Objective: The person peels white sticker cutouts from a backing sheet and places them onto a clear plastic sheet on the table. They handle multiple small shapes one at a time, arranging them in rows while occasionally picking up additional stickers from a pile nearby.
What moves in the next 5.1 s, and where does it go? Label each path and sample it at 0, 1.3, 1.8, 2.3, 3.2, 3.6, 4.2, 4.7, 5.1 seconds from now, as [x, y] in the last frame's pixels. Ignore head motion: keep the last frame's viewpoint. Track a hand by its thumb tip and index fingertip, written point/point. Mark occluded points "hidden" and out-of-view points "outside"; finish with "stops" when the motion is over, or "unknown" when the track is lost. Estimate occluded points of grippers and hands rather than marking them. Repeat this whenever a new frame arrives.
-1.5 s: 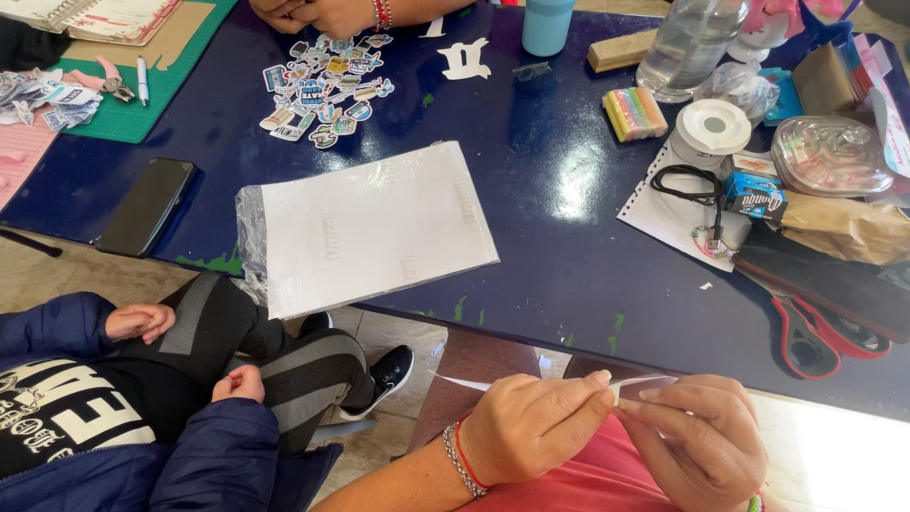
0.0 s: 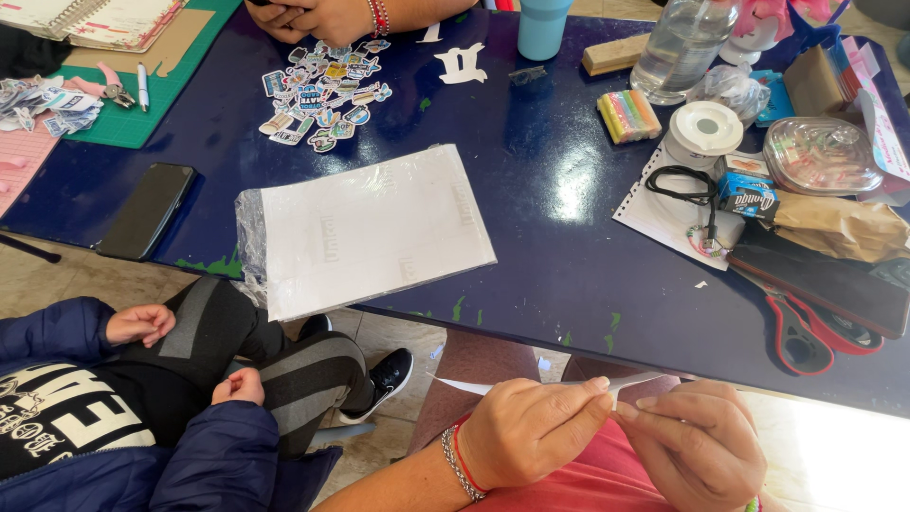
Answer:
white backing sheet: [483, 388] [559, 384] stops

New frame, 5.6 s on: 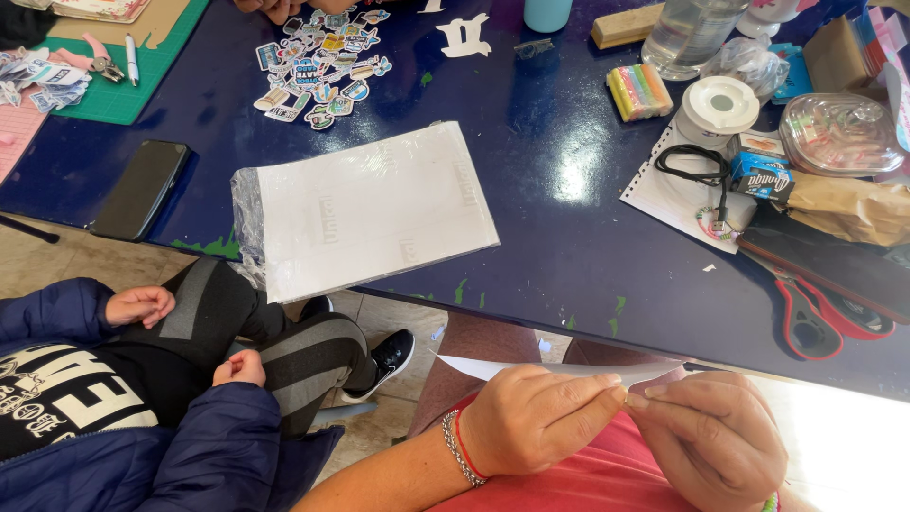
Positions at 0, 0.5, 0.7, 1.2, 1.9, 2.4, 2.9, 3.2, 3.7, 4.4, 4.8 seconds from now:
white backing sheet: [562, 370] [562, 369] [562, 370] [562, 370] [553, 367] [471, 391] [567, 380] [573, 401] [545, 381] [556, 340] [507, 255]
clear plastic sheet: hidden hidden hidden hidden [631, 395] [624, 399] [605, 436] [611, 472] [639, 474] [817, 395] [813, 283]
left hand: [600, 408]/[619, 390] [601, 405]/[617, 387] [601, 406]/[616, 386] [601, 408]/[615, 390] [597, 410]/[612, 393] [602, 390]/[608, 393] [566, 354]/[578, 344] [556, 410]/[578, 371] [512, 344]/[531, 319] [465, 281]/[477, 263] [406, 236]/[412, 216]
right hand: [634, 402]/[646, 397] [628, 401]/[646, 396] [631, 401]/[646, 396] [627, 400]/[646, 397] [627, 402]/[642, 400] [625, 409]/[629, 405] [630, 466]/[641, 457] outside outside [897, 400]/outside outside

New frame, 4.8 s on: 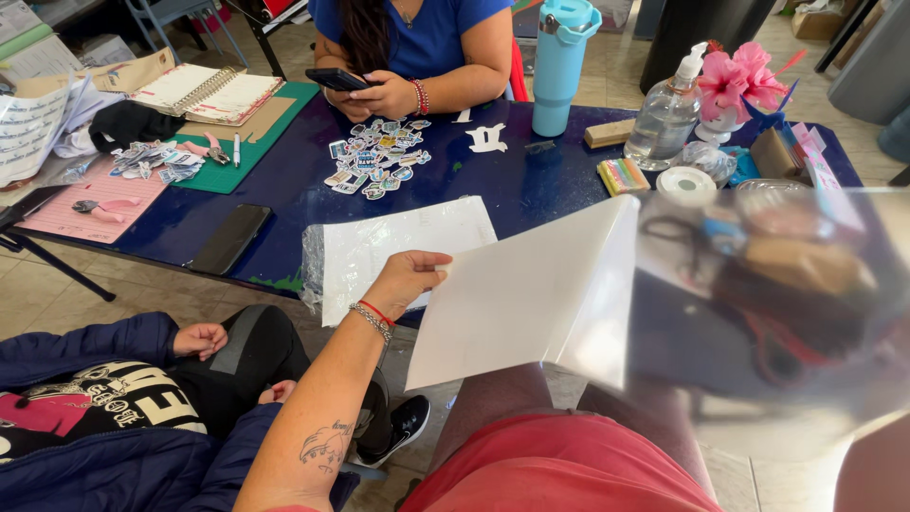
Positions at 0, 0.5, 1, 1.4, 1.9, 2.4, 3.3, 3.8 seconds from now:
white backing sheet: [523, 299] [494, 245] [439, 228] stops
clear plastic sheet: [768, 313] [775, 213] [856, 196] [821, 281] [776, 286] [721, 288] [647, 239] [588, 270]
left hand: [444, 275]/[448, 261] [400, 247]/[404, 231] [421, 228]/[411, 201] [636, 246]/[645, 228] [600, 260]/[669, 277] [560, 257]/[650, 276] [487, 213]/[546, 213] [475, 199]/[519, 210]
right hand: [871, 275]/[874, 275] [865, 228]/[864, 230] [871, 211]/[867, 214] [876, 188]/[870, 193] [871, 155]/[863, 161] [856, 130]/[847, 138] [759, 128]/[760, 141] [670, 281]/[679, 282]

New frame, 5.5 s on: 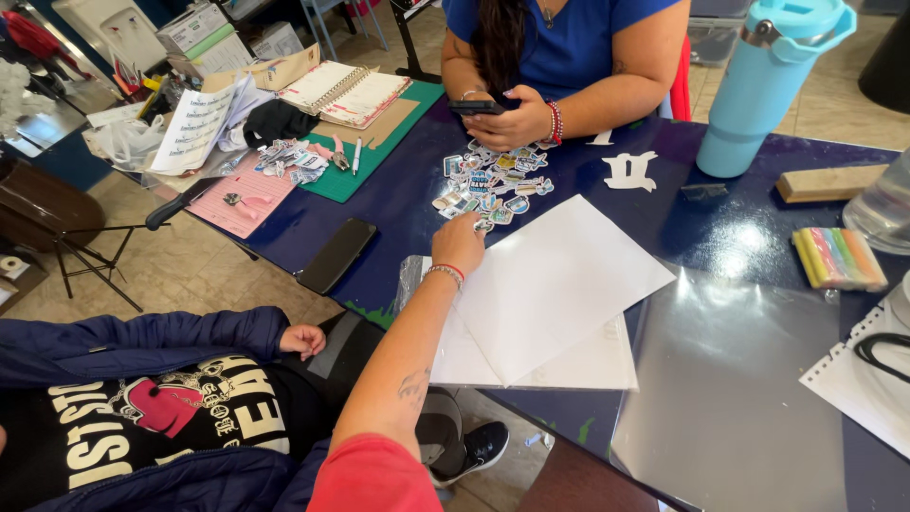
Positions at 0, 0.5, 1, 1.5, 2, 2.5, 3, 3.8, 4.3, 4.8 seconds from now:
green-patterned sticker with white back: [483, 225] [478, 221] [538, 272] outside outside [742, 501] [702, 279] [698, 279] [669, 275] [671, 274]
left hand: [486, 232]/[482, 220] [481, 229]/[476, 227] [538, 285]/[534, 251] outside [722, 504]/outside [693, 496]/[704, 496] [645, 255]/[649, 252] [620, 278]/[631, 260] [623, 275]/[647, 263] [623, 278]/[649, 265]

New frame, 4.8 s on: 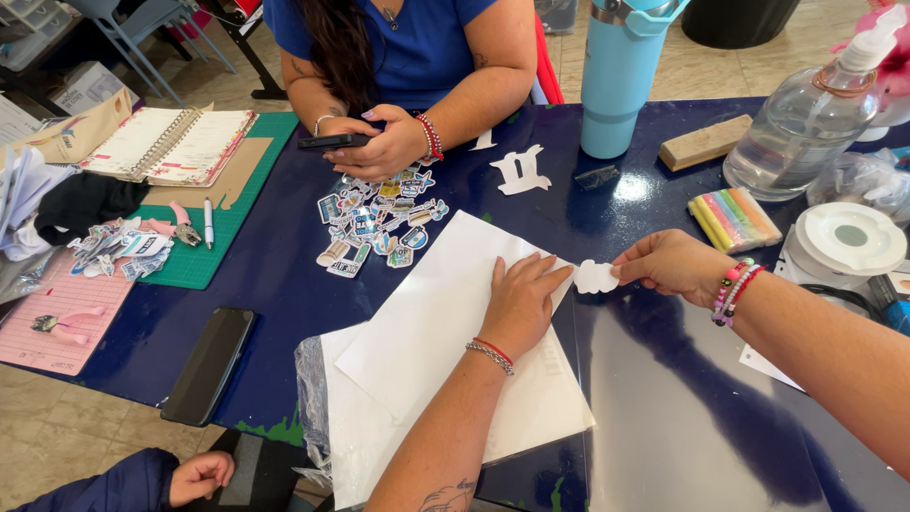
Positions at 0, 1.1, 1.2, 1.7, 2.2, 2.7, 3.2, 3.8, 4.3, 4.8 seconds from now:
green-patterned sticker with white back: [594, 277] [590, 286] [590, 287] [590, 286] [575, 287] [596, 299] stops
angular sticker with white back: hidden hidden hidden hidden hidden hidden [353, 240] [638, 262] [641, 288] [636, 286]
left hand: [549, 293]/[570, 272] [551, 295]/[572, 276] [551, 295]/[572, 276] [551, 297]/[573, 279] [547, 293]/[565, 275] [484, 256]/[487, 239] [377, 245]/[381, 239] [631, 272]/[630, 247] [597, 276]/[597, 258] [588, 275]/[590, 260]
right hand: [614, 275]/[612, 273] [609, 284]/[615, 278] [607, 285]/[615, 278] [606, 287]/[617, 273] [596, 327]/[576, 289] [580, 317]/[562, 287] [614, 307]/[601, 284] [650, 272]/[648, 255] [648, 276]/[644, 274] [643, 278]/[644, 273]

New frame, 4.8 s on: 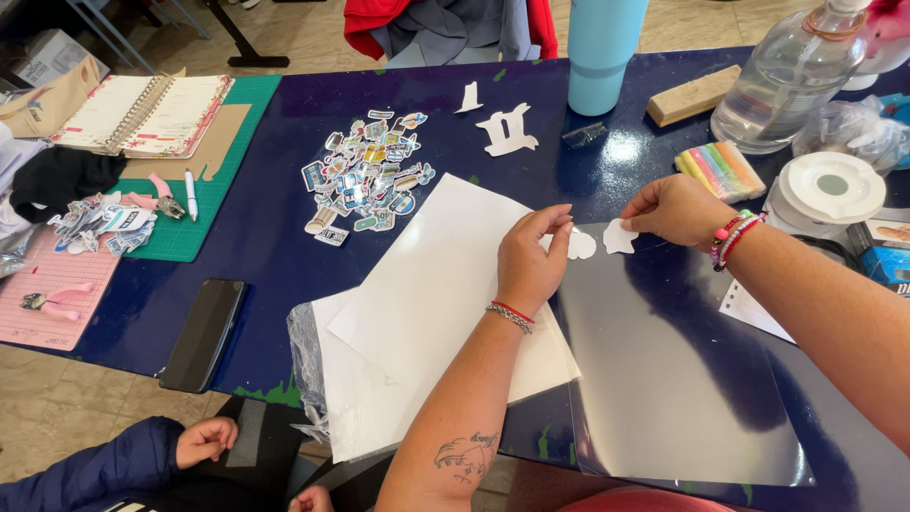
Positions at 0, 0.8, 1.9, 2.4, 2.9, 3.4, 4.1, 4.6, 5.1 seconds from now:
rounded sticker with white back: hidden hidden hidden hidden hidden [404, 205] [569, 198] [680, 213] [663, 229]
left hand: [568, 226]/[571, 211] [584, 245]/[592, 227] [581, 245]/[590, 232] [584, 245]/[592, 236] [555, 233]/[564, 212] [400, 217]/[399, 193] [551, 202]/[560, 184] [643, 255]/[641, 237] [634, 256]/[635, 235]
right hand: [625, 228]/[627, 223] [628, 221]/[631, 220] [624, 232]/[630, 228] [626, 239]/[623, 227] [612, 269]/[603, 245] [644, 284]/[630, 251] [670, 225]/[662, 182] [697, 213]/[696, 207] [677, 226]/[679, 222]

